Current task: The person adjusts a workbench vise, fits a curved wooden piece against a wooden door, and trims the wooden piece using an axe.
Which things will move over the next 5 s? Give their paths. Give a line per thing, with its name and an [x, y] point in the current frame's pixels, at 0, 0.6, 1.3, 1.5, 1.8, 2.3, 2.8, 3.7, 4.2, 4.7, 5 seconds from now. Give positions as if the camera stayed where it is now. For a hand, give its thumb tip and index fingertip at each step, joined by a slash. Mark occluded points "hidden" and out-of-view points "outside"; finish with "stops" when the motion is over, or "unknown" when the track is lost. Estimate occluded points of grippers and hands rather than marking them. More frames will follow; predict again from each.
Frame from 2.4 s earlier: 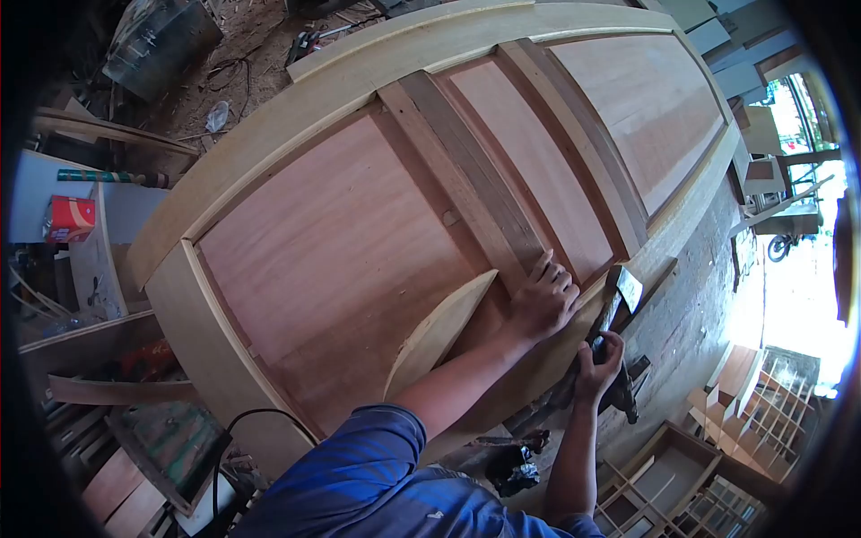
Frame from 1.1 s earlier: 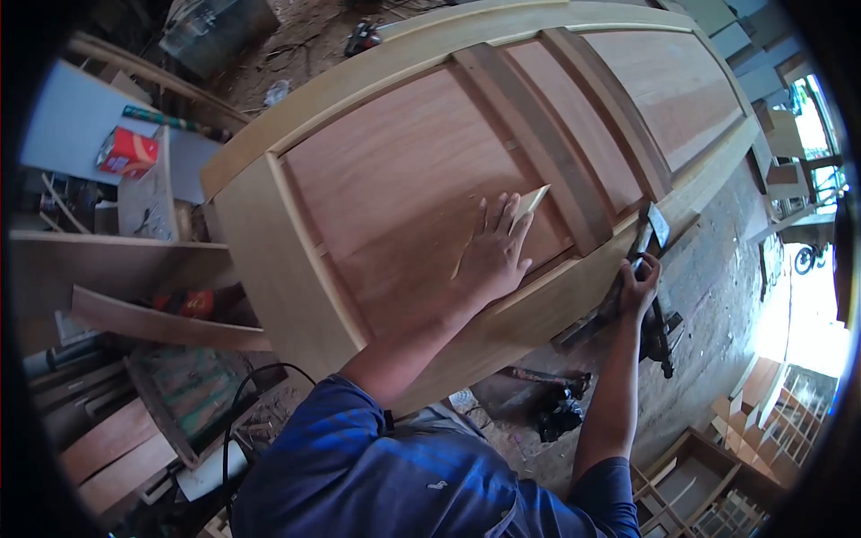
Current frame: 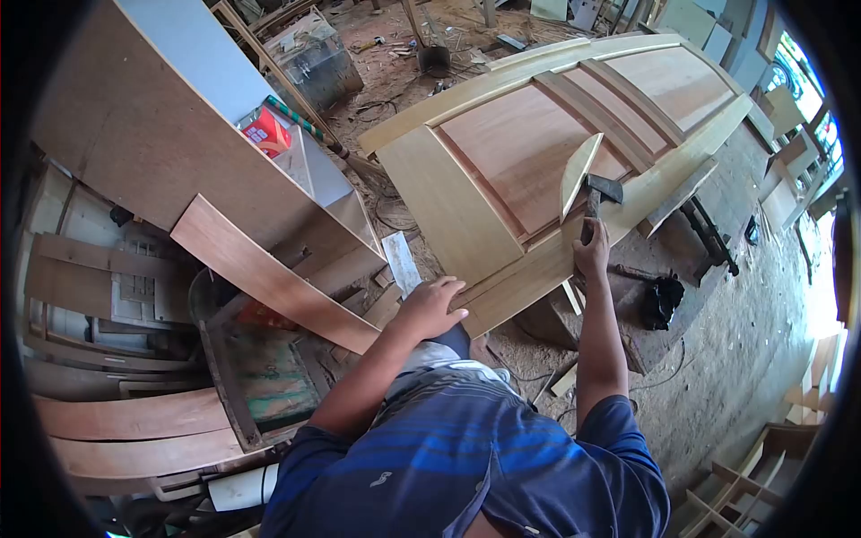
axe with dark handle: [593, 213] [587, 207] [587, 207] [587, 207] [587, 207] [587, 207] [592, 204] [550, 151] [523, 133] [536, 122] [535, 122]
curved pale wooden piece: [576, 175] [576, 175] [515, 142] [514, 134] [523, 136] [552, 105] [569, 98] [562, 92] [559, 83] [565, 35] [565, 35]
left hand: [467, 313]/[464, 284] [456, 255]/[460, 238] [466, 141]/[477, 126] [482, 126]/[497, 105] [491, 120]/[510, 106] [530, 92]/[537, 87] [545, 85]/[552, 82] [538, 84]/[547, 82] [530, 77]/[540, 78] [532, 75]/[539, 74] [560, 63]/[572, 56]
right hand: [580, 241]/[588, 220] [550, 213]/[569, 212] [527, 177]/[516, 181] [534, 164]/[535, 166] [547, 164]/[556, 153] [565, 123]/[577, 114] [582, 164]/[595, 161] [528, 131]/[536, 139] [521, 117]/[539, 122] [534, 111]/[550, 119] [533, 111]/[550, 117]

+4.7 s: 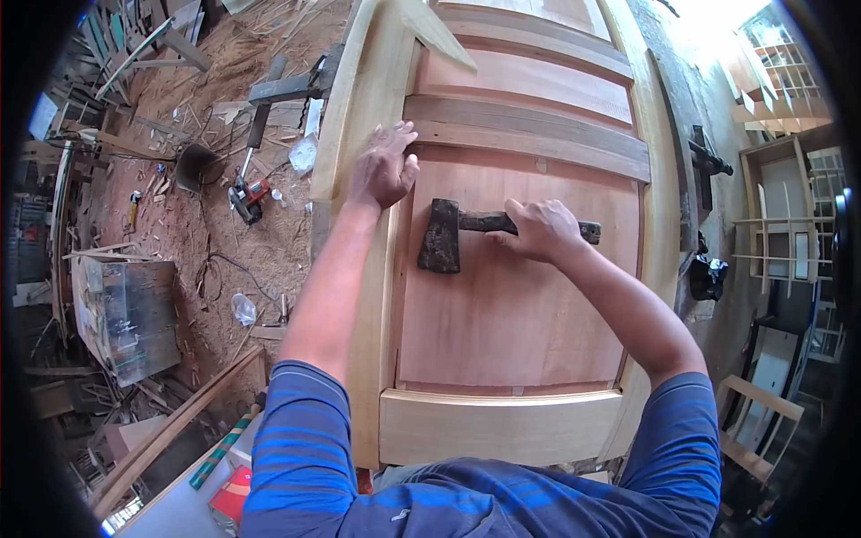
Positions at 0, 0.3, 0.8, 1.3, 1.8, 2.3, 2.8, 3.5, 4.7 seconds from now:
axe with dark handle: [482, 223] [482, 228] [476, 230] [478, 221] [486, 220] [508, 220] [495, 220] [492, 308] [482, 193]
curved pale wooden piece: [433, 32] [433, 32] [476, 41] [492, 134] [473, 149] [506, 162] [489, 156] [500, 152] [507, 154]
left hand: [409, 153]/[412, 134] [414, 71]/[424, 42] [455, 62]/[469, 48] [484, 154]/[448, 97] [466, 161]/[472, 125] [516, 163]/[536, 145] [496, 158]/[507, 134] [472, 154]/[441, 96] [462, 145]/[439, 86]
right hand: [494, 235]/[520, 219] [493, 236]/[520, 219] [493, 233]/[521, 222] [492, 235]/[520, 220] [491, 239]/[518, 220] [496, 239]/[514, 217] [491, 237]/[518, 219] [512, 283]/[526, 253] [508, 224]/[539, 213]

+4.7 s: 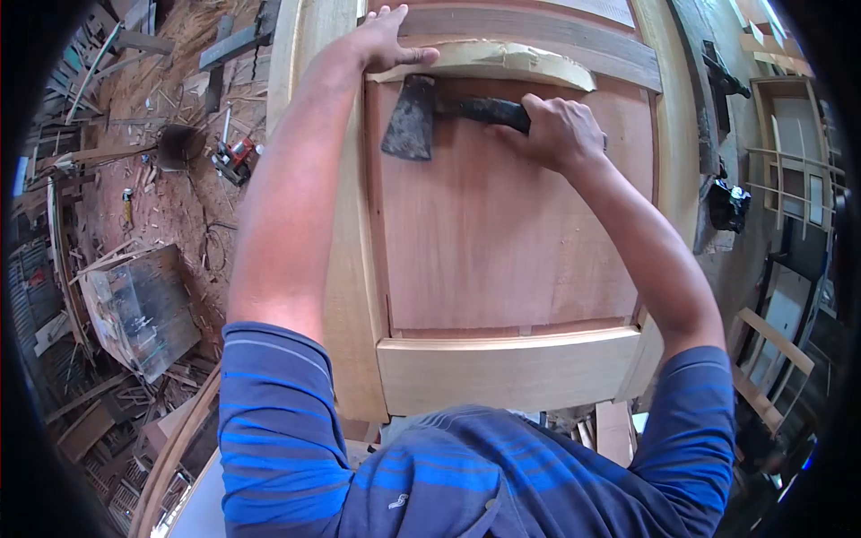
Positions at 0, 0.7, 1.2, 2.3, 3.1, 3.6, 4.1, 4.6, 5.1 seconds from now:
axe with dark handle: [464, 109] [483, 126] [479, 154] [486, 154] [493, 185] [510, 206] [513, 213] stops
curved pale wooden piece: [484, 61] [485, 60] [491, 66] [311, 134] [315, 172] stops
left hand: [429, 58]/[396, 0] [430, 61]/[406, 14] [461, 76]/[463, 41] [336, 181]/[294, 180] [461, 310]/[425, 281] [456, 305]/[422, 277] [571, 296]/[520, 296] [598, 284]/[545, 292] [687, 137]/[668, 102]
right hand: [494, 141]/[531, 126] [514, 153]/[551, 142] [515, 174]/[549, 156] [516, 180]/[550, 160] [558, 251]/[576, 222] [586, 291]/[604, 263] [607, 313]/[611, 281] [746, 251]/[748, 240] [734, 79]/[735, 66]

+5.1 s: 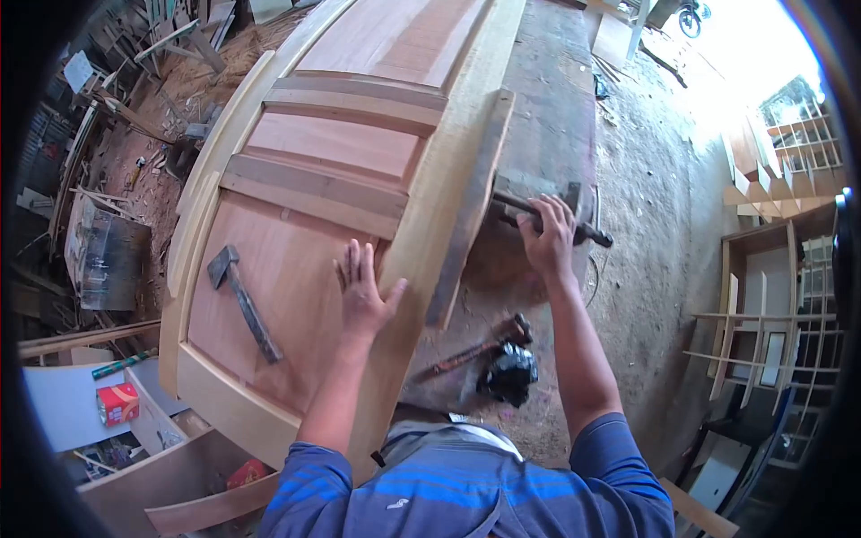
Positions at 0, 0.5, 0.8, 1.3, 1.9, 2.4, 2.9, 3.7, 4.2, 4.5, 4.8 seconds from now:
metal screw vise with handle: [552, 218] [554, 222] [556, 223] [557, 222] [552, 221] [552, 221] [552, 221] [531, 230] [537, 225] [538, 225] [525, 224]
left hand: [399, 284]/[364, 248] [408, 267]/[375, 231] unknown
right hand: [521, 221]/[531, 204] [499, 181]/[509, 176] [500, 180]/[511, 176] [501, 197]/[510, 187] [489, 378]/[490, 354] [567, 284]/[570, 277] [611, 217]/[607, 206] [625, 204]/[619, 223] [604, 193]/[606, 206] [607, 203]/[607, 214] [596, 216]/[594, 230]

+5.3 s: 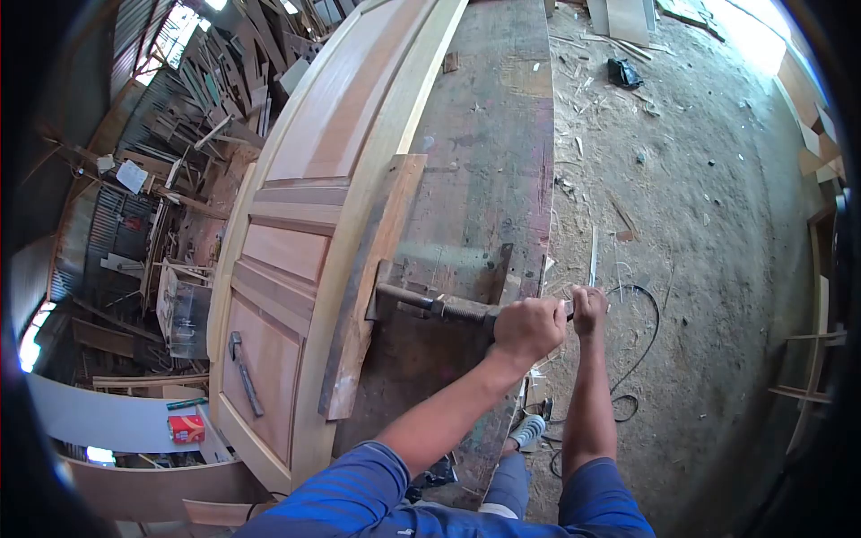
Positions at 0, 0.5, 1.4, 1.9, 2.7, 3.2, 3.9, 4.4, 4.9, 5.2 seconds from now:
axe with dark handle: [243, 371] [243, 371] [238, 372] [267, 381] [302, 382] [306, 380] [207, 308] [291, 328] [306, 274] [263, 152]
curved pale wooden piece: [218, 321] [218, 321] [218, 321] [221, 317] [224, 309] [280, 301] [320, 323] [315, 338] [336, 261] [352, 214]
metal screw vise with handle: [451, 308] [458, 302] [387, 326] stops
left hand: [562, 303]/[550, 314] [527, 357]/[529, 332] [247, 391]/[247, 392] [287, 430]/[290, 425] [217, 327]/[207, 326] [273, 332]/[263, 327] [313, 376]/[306, 352] [308, 376]/[306, 352] [328, 305]/[321, 285] [344, 256]/[336, 240]
right hand: [571, 285]/[575, 297] [568, 298]/[567, 290] [263, 428]/[279, 423] [261, 404]/[273, 399] [304, 412]/[322, 404] [307, 410]/[324, 407] [224, 348]/[236, 323] [296, 357]/[311, 353] [307, 304]/[334, 303] [267, 196]/[288, 192]

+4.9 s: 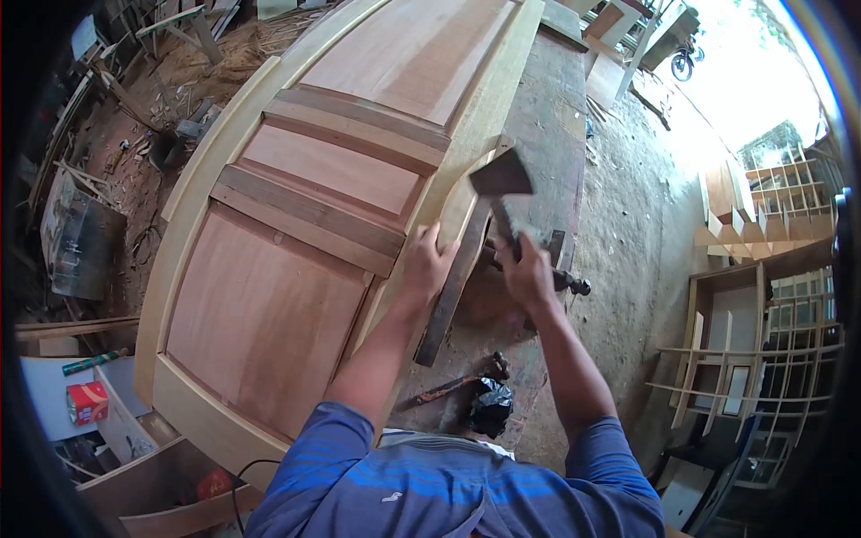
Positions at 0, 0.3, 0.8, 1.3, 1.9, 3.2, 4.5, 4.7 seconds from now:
axe with dark handle: [502, 213] [586, 122] [500, 162] [502, 198] [432, 209] [233, 159] [243, 132] [259, 82]
curved pale wooden piece: [459, 204] [474, 160] [466, 167] [349, 180] [291, 224] [188, 172] [210, 153] [225, 123]
left hand: [455, 245]/[435, 223] [471, 203]/[451, 184] [475, 201]/[454, 181] [329, 223]/[324, 195] [308, 215]/[259, 228] [199, 178]/[184, 167] [215, 153]/[196, 141] [232, 126]/[216, 110]
right hand: [501, 240]/[514, 244] [550, 143]/[548, 147] [502, 185]/[514, 195] [497, 219]/[501, 234] [439, 238]/[457, 240] [239, 178]/[252, 173] [247, 145]/[256, 140] [241, 74]/[250, 73]

